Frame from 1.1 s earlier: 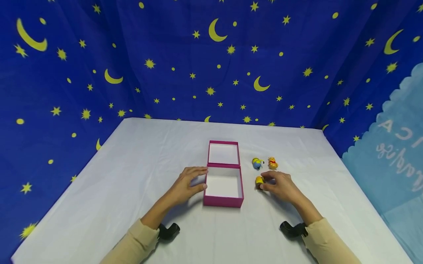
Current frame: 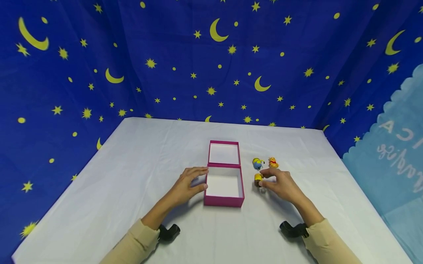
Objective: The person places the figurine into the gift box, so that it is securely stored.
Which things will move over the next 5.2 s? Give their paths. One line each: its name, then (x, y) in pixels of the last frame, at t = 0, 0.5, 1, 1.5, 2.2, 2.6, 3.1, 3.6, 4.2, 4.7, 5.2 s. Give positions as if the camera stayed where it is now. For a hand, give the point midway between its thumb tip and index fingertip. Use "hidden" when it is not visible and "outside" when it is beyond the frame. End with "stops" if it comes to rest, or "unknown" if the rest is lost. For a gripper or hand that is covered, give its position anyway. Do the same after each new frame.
yellow minion figurine with brown base: (258, 180) (254, 177) (247, 176) (237, 177) (226, 180) (221, 181) (217, 183) (214, 185) (213, 188) (212, 190) (212, 191)
right hand: (258, 178) (254, 175) (247, 176) (237, 177) (225, 179) (221, 180) (215, 182) (213, 184) (211, 188) (211, 191) (212, 192)

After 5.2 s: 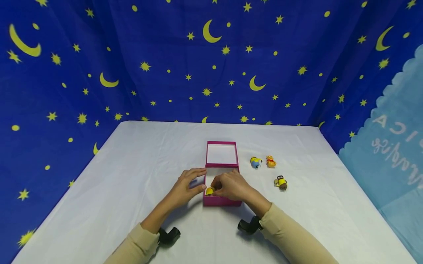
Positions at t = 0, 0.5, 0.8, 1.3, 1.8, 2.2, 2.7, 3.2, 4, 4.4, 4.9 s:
right hand: (211, 192) (210, 192) (210, 192) (211, 190) (216, 185) (224, 184) (233, 183) (244, 181) (259, 176) (265, 176) (271, 176)

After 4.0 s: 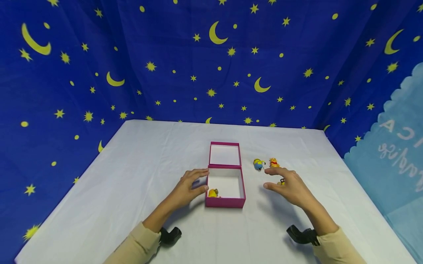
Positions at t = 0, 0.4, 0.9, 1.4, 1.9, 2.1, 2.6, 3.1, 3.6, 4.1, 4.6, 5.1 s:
right hand: (263, 178) (269, 178) (274, 178) (278, 179) (280, 180) (281, 181) unknown

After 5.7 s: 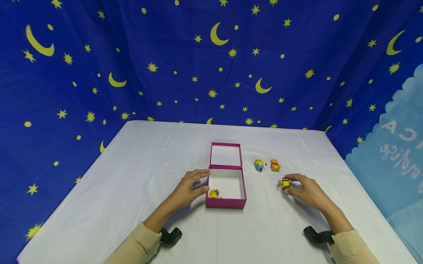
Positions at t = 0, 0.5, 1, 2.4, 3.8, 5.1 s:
yellow minion figurine with black goggles: (286, 184) (283, 181) (280, 179) (259, 176) (241, 177) (233, 187)
right hand: (283, 184) (281, 181) (278, 180) (258, 177) (239, 178) (230, 189)

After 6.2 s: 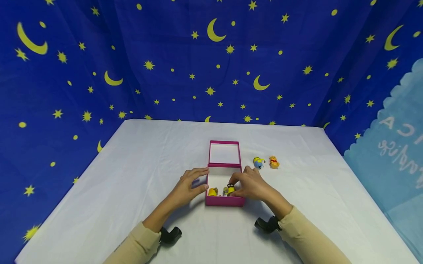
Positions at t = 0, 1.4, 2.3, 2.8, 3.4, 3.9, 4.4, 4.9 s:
right hand: (229, 191) (228, 189) (232, 178) (235, 169) (237, 163) (239, 160) (243, 159) (246, 158)

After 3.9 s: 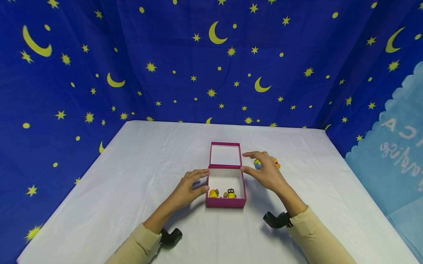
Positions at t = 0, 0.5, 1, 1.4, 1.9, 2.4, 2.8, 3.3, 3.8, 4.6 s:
right hand: (240, 162) (244, 160) (247, 159) (248, 159) (251, 158) (254, 158) (256, 158) (259, 158) (261, 158) (264, 157)

